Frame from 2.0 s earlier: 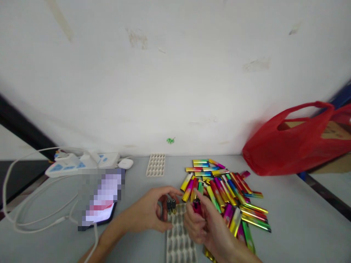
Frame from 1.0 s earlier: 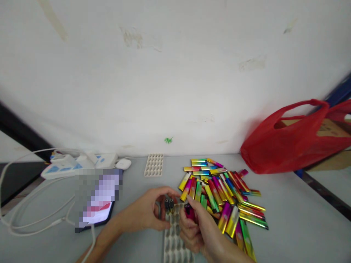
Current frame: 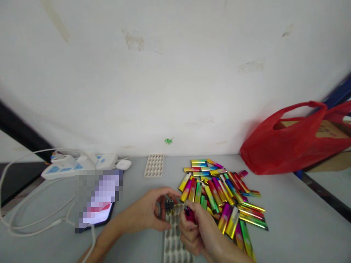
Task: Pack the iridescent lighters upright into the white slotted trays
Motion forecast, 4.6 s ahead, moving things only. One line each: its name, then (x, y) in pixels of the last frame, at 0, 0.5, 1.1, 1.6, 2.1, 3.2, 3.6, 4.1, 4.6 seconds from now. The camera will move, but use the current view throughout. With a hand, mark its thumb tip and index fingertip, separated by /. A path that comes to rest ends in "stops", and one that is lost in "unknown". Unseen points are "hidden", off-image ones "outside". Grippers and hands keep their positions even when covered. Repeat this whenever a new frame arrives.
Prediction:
magenta iridescent lighter: (190, 215) (186, 199) (182, 206) (179, 207) stops
green-gold iridescent lighter: (198, 193) (198, 193) (198, 193) (198, 193) (198, 193) (195, 194) (195, 191) (189, 199) (190, 207)
right hand: (186, 200)/(193, 227) (186, 200)/(177, 204) (176, 211)/(173, 201) (177, 213)/(172, 196) (195, 200)/(189, 184) (199, 203)/(195, 174) (194, 202)/(196, 176) (198, 208)/(188, 190) (193, 201)/(187, 194)

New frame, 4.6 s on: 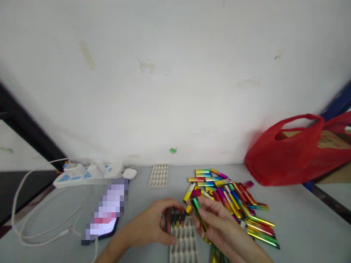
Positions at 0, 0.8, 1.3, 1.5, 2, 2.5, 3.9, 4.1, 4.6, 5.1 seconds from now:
green-gold iridescent lighter: (199, 213) (201, 215) (205, 213) (210, 207) (205, 212) (200, 217) (199, 220) (198, 221) (198, 219) (197, 215)
left hand: (179, 251)/(184, 212) (178, 248)/(184, 212) (181, 249)/(186, 208) (180, 247)/(185, 206) (181, 246)/(184, 210) (181, 245)/(183, 212) stops
right hand: (199, 211)/(192, 204) (199, 199)/(200, 229) (204, 197)/(207, 227) (208, 194)/(212, 221) (202, 197)/(207, 226) (196, 203)/(200, 230) (195, 206)/(199, 232) (193, 210)/(198, 233) (194, 204)/(199, 233) (199, 198)/(188, 208)

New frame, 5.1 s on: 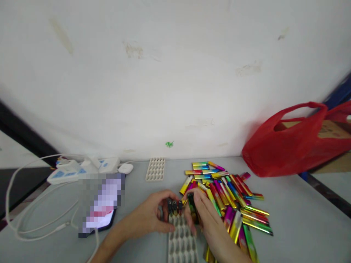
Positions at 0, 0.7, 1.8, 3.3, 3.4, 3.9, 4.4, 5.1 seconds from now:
green-gold iridescent lighter: (193, 207) (189, 199) (185, 207) stops
red-gold iridescent lighter: hidden hidden (193, 195) (206, 196) (207, 197) (202, 200) (201, 205) (201, 208)
right hand: (195, 192)/(184, 201) (188, 199)/(187, 195) (197, 201)/(190, 182) (206, 182)/(205, 209) (207, 182)/(206, 208) (201, 186)/(200, 210) (198, 189)/(200, 217) (197, 194)/(201, 220)

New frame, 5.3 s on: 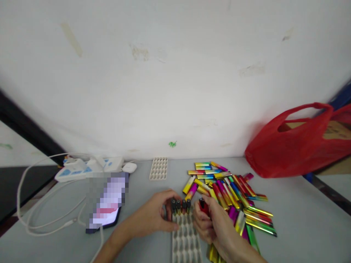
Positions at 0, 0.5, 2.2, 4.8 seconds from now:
red-gold iridescent lighter: (204, 207) (202, 208) (205, 198) (195, 204)
right hand: (200, 194)/(204, 219) (199, 193)/(203, 221) (205, 189)/(199, 203) (228, 213)/(230, 213)

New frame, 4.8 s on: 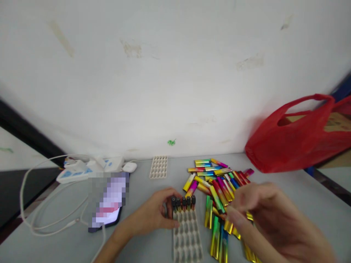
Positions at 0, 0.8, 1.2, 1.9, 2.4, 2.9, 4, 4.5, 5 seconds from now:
green-gold iridescent lighter: (208, 213) (205, 212) (206, 208) (213, 176) (213, 183) (213, 182) (217, 179) (217, 193) (206, 201)
left hand: (181, 229)/(182, 204) (181, 230)/(182, 203) (180, 230)/(182, 204) (184, 229)/(181, 200) (184, 227)/(180, 201) (185, 227)/(180, 200) (174, 197)/(181, 205) (170, 199)/(174, 196) (180, 215)/(178, 202)
right hand: (228, 209)/(229, 209) (207, 223)/(204, 198) (206, 216)/(203, 210) (213, 165)/(215, 187) (213, 170)/(216, 195) (213, 169)/(215, 192) (217, 165)/(219, 190) (214, 178)/(225, 208) (204, 185)/(214, 218)

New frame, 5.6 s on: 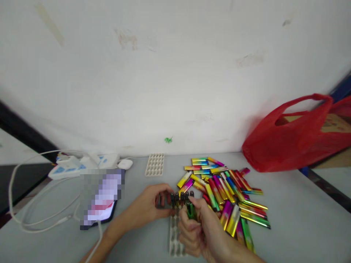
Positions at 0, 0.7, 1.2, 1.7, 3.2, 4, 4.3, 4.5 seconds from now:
green-gold iridescent lighter: (191, 211) (191, 209) (190, 212) (187, 215) (173, 205) (170, 212) stops
left hand: (176, 213)/(174, 203) (176, 213)/(175, 202) (175, 213)/(175, 202) (177, 213)/(175, 205) (175, 231)/(174, 206) (179, 230)/(172, 207) (175, 232)/(167, 208) (176, 232)/(168, 208)
right hand: (190, 197)/(195, 228) (190, 193)/(197, 225) (187, 200)/(195, 227) (184, 195)/(184, 228) (178, 217)/(171, 210) (197, 188)/(189, 184) (194, 192)/(187, 186) (191, 192)/(183, 188)

